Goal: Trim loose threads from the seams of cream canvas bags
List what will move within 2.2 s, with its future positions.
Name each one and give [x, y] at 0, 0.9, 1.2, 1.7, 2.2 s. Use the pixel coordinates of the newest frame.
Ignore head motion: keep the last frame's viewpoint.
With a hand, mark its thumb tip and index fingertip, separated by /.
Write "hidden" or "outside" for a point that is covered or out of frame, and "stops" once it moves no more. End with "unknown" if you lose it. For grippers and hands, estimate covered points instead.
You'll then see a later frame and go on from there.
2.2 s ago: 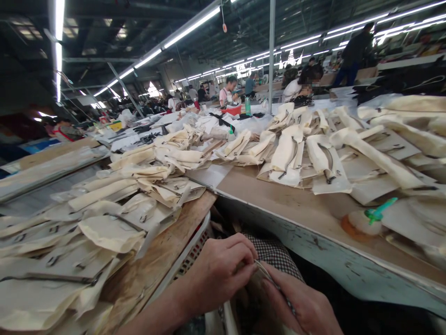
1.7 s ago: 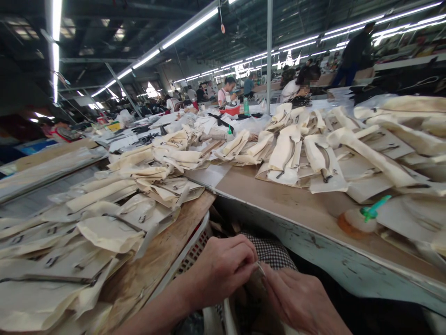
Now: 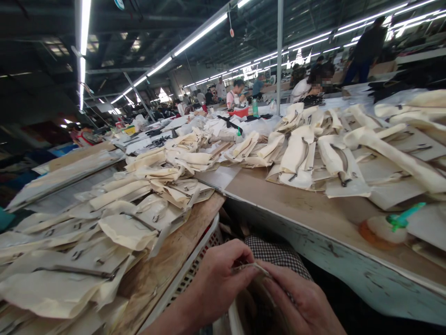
cream canvas bag: [252, 305] [250, 307] [251, 307] [256, 306] [263, 291]
left hand: [256, 269]/[253, 273] [239, 287]/[240, 281] [246, 286]/[246, 281] [243, 292]/[254, 274] [264, 286]/[264, 255]
right hand: [268, 285]/[253, 267] [262, 277]/[254, 269] [265, 271]/[257, 274] [276, 273]/[268, 276] [283, 267]/[275, 262]

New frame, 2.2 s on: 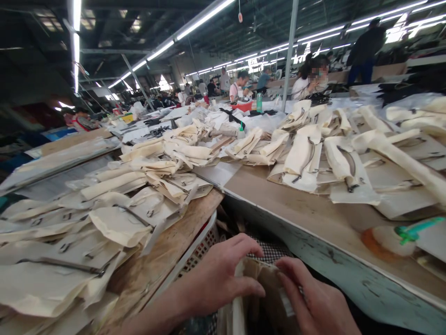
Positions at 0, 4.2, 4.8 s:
cream canvas bag: [262, 303] [277, 324] [265, 325]
left hand: [263, 298]/[264, 264] [256, 307]/[263, 299] unknown
right hand: [284, 277]/[276, 270] [308, 286]/[294, 284] [281, 273]/[284, 286]

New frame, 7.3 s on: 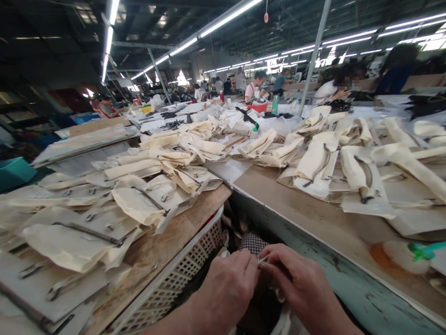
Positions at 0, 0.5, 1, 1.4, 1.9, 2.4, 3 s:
cream canvas bag: [263, 303] [264, 309] [270, 297] [268, 294] [267, 293] [269, 298] [256, 304]
left hand: [251, 271]/[257, 272] [255, 270]/[253, 277] [259, 266]/[255, 272] [259, 262]/[255, 272] [261, 263]/[256, 272] [269, 256]/[262, 268] [230, 290]/[213, 309]
right hand: [266, 265]/[263, 271] [269, 265]/[267, 273] [286, 273]/[287, 278] [282, 259]/[282, 270] [279, 256]/[281, 268] [280, 255]/[301, 264] [267, 251]/[287, 255]

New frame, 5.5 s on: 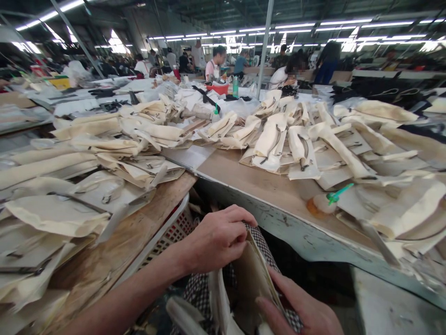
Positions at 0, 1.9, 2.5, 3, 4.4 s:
cream canvas bag: [244, 288] [254, 283] [251, 290] [245, 269] [244, 268]
left hand: [240, 240]/[239, 250] [249, 232]/[248, 241] [246, 233]/[246, 239] [246, 239]/[246, 243] [250, 233]/[251, 242]

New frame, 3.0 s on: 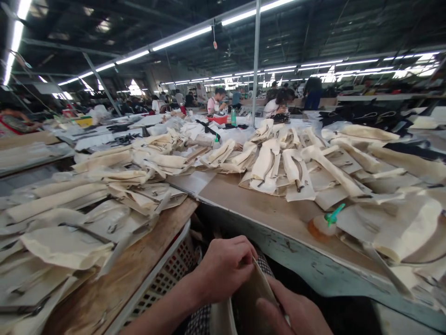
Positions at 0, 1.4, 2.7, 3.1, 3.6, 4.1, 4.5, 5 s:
cream canvas bag: [245, 301] [244, 300] [241, 300] [244, 294] [244, 292] [244, 298] [233, 307] [234, 310]
left hand: [246, 267]/[246, 271] [249, 260]/[251, 270] [242, 263]/[243, 271] [247, 257]/[256, 265] [246, 258]/[255, 258] [244, 259]/[246, 269] [244, 276]/[242, 251] [226, 276]/[227, 276]

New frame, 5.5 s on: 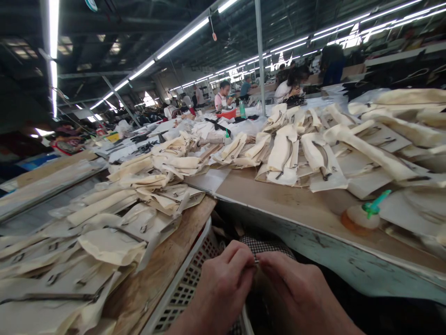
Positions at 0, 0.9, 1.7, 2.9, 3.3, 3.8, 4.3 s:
cream canvas bag: [263, 305] [265, 304] [267, 302] [269, 299] [269, 297] [268, 298] [264, 302]
left hand: [246, 267]/[255, 270] [248, 267]/[254, 270] [250, 271]/[259, 278] [257, 266]/[264, 275] [255, 263]/[258, 275] [258, 262]/[247, 263] [252, 278]/[250, 275]
right hand: [270, 269]/[259, 272] [272, 268]/[265, 279] [275, 270]/[267, 274] [273, 265]/[267, 265] [270, 264]/[262, 255] [266, 262]/[262, 270] [264, 267]/[255, 268]

